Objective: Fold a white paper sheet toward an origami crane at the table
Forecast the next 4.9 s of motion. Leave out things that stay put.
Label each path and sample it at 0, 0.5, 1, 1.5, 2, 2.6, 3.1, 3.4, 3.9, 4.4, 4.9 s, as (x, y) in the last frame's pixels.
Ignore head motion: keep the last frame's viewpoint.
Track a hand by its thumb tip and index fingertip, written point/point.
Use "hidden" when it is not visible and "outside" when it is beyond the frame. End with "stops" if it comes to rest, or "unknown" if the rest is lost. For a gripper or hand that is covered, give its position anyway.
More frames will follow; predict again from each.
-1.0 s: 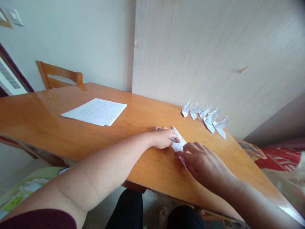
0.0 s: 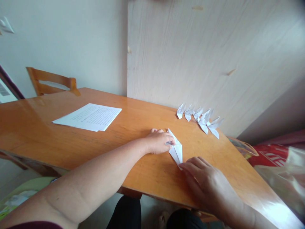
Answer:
white paper folded into a diamond: (175, 149) (175, 149) (176, 149) (176, 149) (177, 149) (176, 149) (175, 148) (176, 149) (176, 188) outside hidden
left hand: (171, 147)/(174, 147) (172, 147)/(178, 148) (170, 147)/(178, 148) (175, 151)/(177, 148) (175, 152)/(177, 148) (175, 152)/(177, 149) (174, 151)/(177, 148) (179, 158)/(178, 151) (172, 205)/(181, 187) outside unknown
right hand: (188, 172)/(180, 171) (181, 154)/(183, 156) (186, 161)/(184, 166) (189, 175)/(183, 174) (190, 184)/(183, 180) (182, 184)/(178, 172) (193, 178)/(191, 166) (197, 175)/(195, 165) (209, 180)/(202, 168) outside/(202, 200) unknown

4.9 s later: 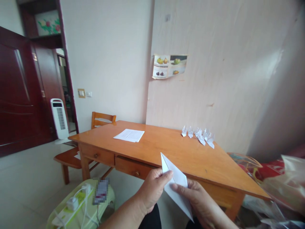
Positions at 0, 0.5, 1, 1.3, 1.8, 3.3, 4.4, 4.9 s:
white paper folded into a diamond: (177, 184) (174, 189) (170, 192) (170, 194) (174, 190) (170, 183) (160, 170) (157, 169)
left hand: (174, 171)/(179, 176) (168, 169)/(171, 175) (160, 163)/(164, 164) (153, 159)/(158, 161) (170, 177)/(175, 182) (171, 177)/(174, 176) (160, 165)/(160, 163) (159, 164)/(157, 161)
right hand: (177, 186)/(171, 190) (173, 192)/(169, 194) (170, 196)/(166, 199) (169, 198)/(167, 205) (173, 191)/(168, 192) (180, 179)/(178, 193) (169, 189)/(171, 203) (170, 189)/(170, 202)

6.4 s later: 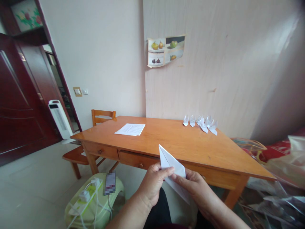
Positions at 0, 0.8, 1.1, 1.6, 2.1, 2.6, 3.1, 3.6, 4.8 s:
white paper folded into a diamond: (173, 173) (177, 181) (176, 183) (175, 184) (177, 183) (176, 179) (185, 167) (205, 175) (189, 171)
left hand: (174, 168)/(176, 166) (173, 166)/(174, 169) (167, 159)/(169, 162) (162, 157)/(164, 158) (156, 153)/(160, 156) (172, 163)/(174, 167) (184, 162)/(185, 159) (215, 173)/(215, 166) (196, 169)/(196, 159)
right hand: (174, 174)/(171, 178) (175, 179)/(173, 186) (175, 181)/(171, 188) (173, 183)/(173, 192) (175, 182)/(174, 190) (178, 176)/(177, 184) (194, 165)/(191, 173) (222, 173)/(217, 179) (200, 168)/(198, 173)

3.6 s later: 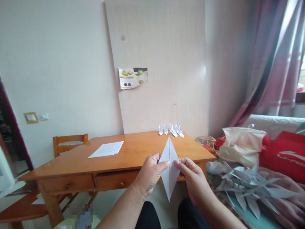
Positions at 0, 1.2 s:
white paper folded into a diamond: (169, 167) (160, 169)
left hand: (173, 162)/(174, 158) (163, 164)/(165, 158)
right hand: (178, 161)/(178, 168) (167, 163)/(167, 169)

